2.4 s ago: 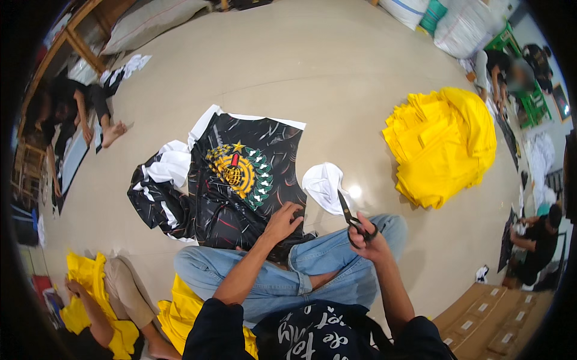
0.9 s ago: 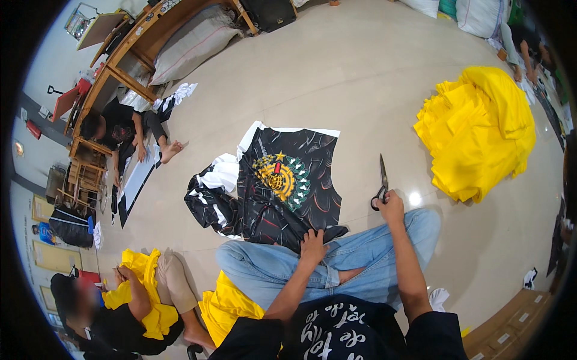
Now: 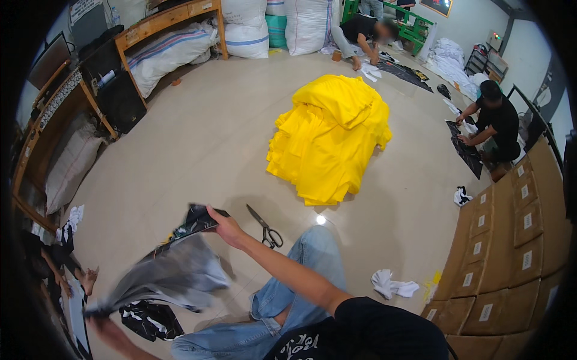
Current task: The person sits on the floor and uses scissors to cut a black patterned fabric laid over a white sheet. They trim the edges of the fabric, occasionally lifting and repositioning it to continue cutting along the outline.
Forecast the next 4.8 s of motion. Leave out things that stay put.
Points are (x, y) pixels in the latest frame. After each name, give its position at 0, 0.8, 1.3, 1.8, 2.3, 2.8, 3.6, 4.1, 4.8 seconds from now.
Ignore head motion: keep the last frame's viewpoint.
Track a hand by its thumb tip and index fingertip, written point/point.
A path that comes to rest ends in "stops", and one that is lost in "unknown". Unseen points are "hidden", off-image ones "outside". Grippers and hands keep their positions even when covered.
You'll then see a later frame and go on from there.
black patterned fabric panel with yellow emblem: (171, 268) (160, 264) (172, 276) (174, 281) (176, 286) stops
black tailor's scissors: (266, 229) (266, 229) (268, 224) (265, 237) (258, 256) (260, 255) (259, 254) (257, 252) (254, 250)
left hand: (91, 319)/(86, 303) (212, 300)/(206, 288) (223, 293)/(219, 293) (201, 290)/(170, 277) (252, 278)/(236, 259) unknown
right hand: (208, 208)/(198, 213) (274, 236)/(276, 232) (274, 241)/(279, 231) (270, 248)/(279, 244) (264, 256)/(280, 262) (267, 261)/(280, 260) (263, 261)/(279, 259) (261, 258)/(276, 257) (255, 257)/(270, 255)

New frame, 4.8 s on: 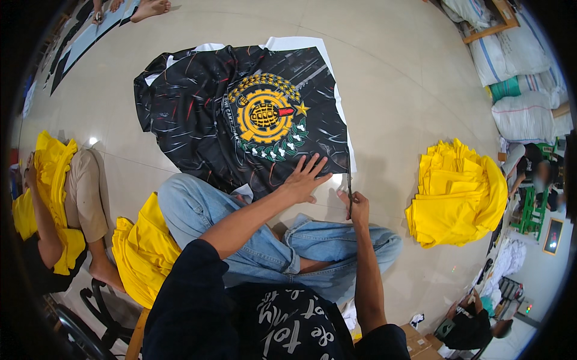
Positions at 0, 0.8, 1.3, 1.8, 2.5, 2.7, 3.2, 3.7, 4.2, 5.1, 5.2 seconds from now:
black tailor's scissors: (350, 189) (349, 178) (350, 172) (352, 167) (359, 206) (356, 204) (359, 195) (358, 190) (354, 190) (348, 192) (348, 193)
small white fabric scrap: hidden hidden hidden (354, 160) (367, 181) (370, 184) stops
right hand: (340, 192)/(347, 203) (339, 181)/(347, 192) (341, 175)/(348, 186) (340, 170)/(350, 182) (361, 206)/(356, 220) (355, 209)/(355, 223) (356, 207)/(365, 214) (355, 205)/(366, 211) (348, 208)/(363, 213) (339, 203)/(349, 212) (339, 203)/(350, 212)

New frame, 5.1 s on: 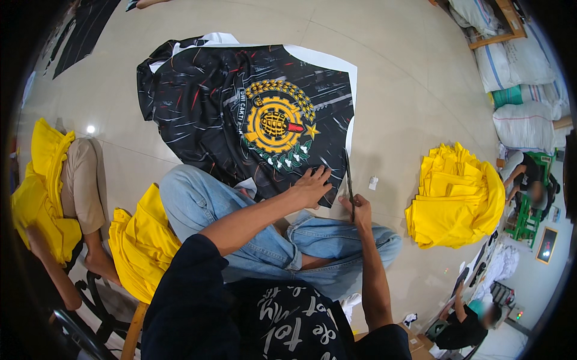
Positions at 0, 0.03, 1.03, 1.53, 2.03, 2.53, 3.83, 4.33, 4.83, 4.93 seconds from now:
black tailor's scissors: (351, 188) (351, 189) (346, 180) (343, 174) (342, 166) (339, 165) (336, 145) (337, 142) (368, 201) (363, 202)
narrow white fabric strip: hidden hidden hidden hidden hidden hidden (348, 143) (348, 143) (375, 179) (385, 177)
left hand: (314, 209)/(330, 185) (314, 210)/(330, 186) (311, 210)/(329, 185) (299, 228)/(321, 207) (297, 229)/(319, 207) (297, 229)/(317, 208) (298, 230)/(321, 205) (299, 230)/(323, 204) (307, 238)/(321, 217) (315, 223)/(326, 203)
right hand: (342, 199)/(351, 208) (341, 199)/(351, 208) (335, 185)/(343, 198) (335, 177)/(340, 192) (331, 169)/(338, 184) (330, 163)/(335, 178) (328, 138)/(327, 155) (331, 135)/(329, 152) (365, 196)/(356, 210) (360, 201)/(352, 215)

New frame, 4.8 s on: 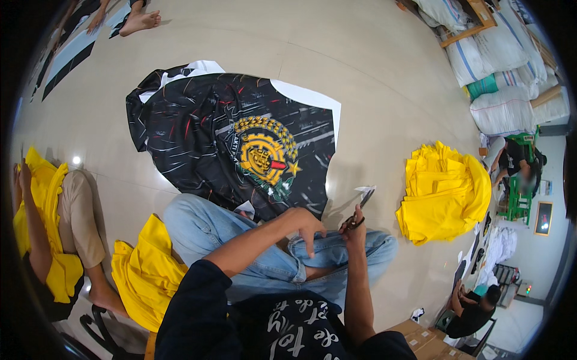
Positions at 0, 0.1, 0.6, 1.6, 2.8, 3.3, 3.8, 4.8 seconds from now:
black tailor's scissors: (360, 210) (355, 211) (336, 199) (335, 190) (337, 173) (337, 173) (337, 167) (336, 174)
left hand: (306, 252)/(317, 231) (312, 238)/(320, 217) (302, 233)/(314, 208) stops
right hand: (356, 206)/(349, 220) (352, 211)/(346, 225) (330, 208)/(334, 218) (326, 197)/(331, 208) (327, 179)/(333, 192) (327, 181)/(333, 192) (328, 174)/(334, 186) (326, 182)/(333, 193)

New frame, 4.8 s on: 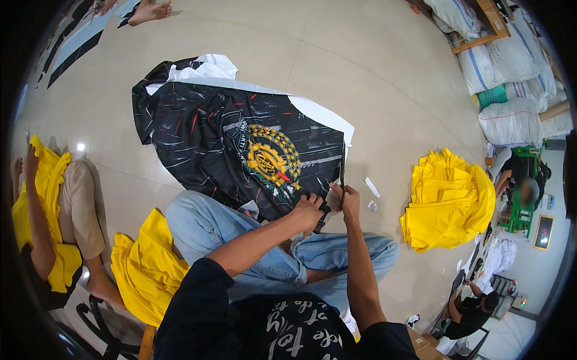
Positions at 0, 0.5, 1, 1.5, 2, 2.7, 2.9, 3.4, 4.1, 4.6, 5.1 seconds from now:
black patterned fabric panel with yellow emblem: (251, 150) (251, 150) (251, 150) (251, 150) (250, 150) (253, 151) (261, 157) (253, 153) (296, 119) (292, 120) (292, 119)
black tailor's scissors: (343, 177) (343, 175) (343, 168) (344, 161) (344, 153) (376, 236) (372, 232) (351, 230) (351, 221) (347, 219) (345, 207)
tapered white fabric scrap: hidden hidden hidden hidden (403, 202) (403, 202) (403, 202) (403, 202) (359, 190) (381, 215) (381, 215)
left hand: (303, 238)/(317, 215) (304, 238)/(317, 215) (303, 239)/(317, 215) (304, 239)/(318, 215) (304, 239)/(316, 216) (321, 202)/(325, 173) (315, 234)/(318, 207) (296, 130)/(275, 98) (309, 187)/(307, 166) (312, 189)/(309, 166) unknown
right hand: (333, 185)/(339, 196) (332, 180)/(337, 192) (333, 175)/(338, 187) (335, 167)/(340, 180) (334, 159)/(341, 170) (380, 235)/(371, 246) (371, 235)/(363, 244) (342, 237)/(342, 248) (357, 223)/(348, 237) (346, 226)/(351, 237) (340, 218)/(349, 225)

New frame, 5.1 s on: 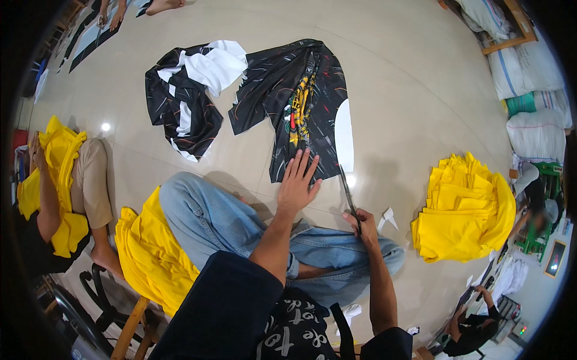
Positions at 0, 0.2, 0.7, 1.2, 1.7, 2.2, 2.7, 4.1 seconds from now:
black tailor's scissors: (352, 203) (350, 203) (348, 199) (345, 194) (344, 185) (342, 182) (340, 177) (330, 158)
right hand: (345, 215)/(354, 223) (343, 214)/(354, 222) (340, 210)/(349, 220) (336, 202)/(345, 214) (334, 192)/(342, 203) (331, 187)/(339, 200) (330, 181)/(336, 194) (320, 152)/(324, 167)

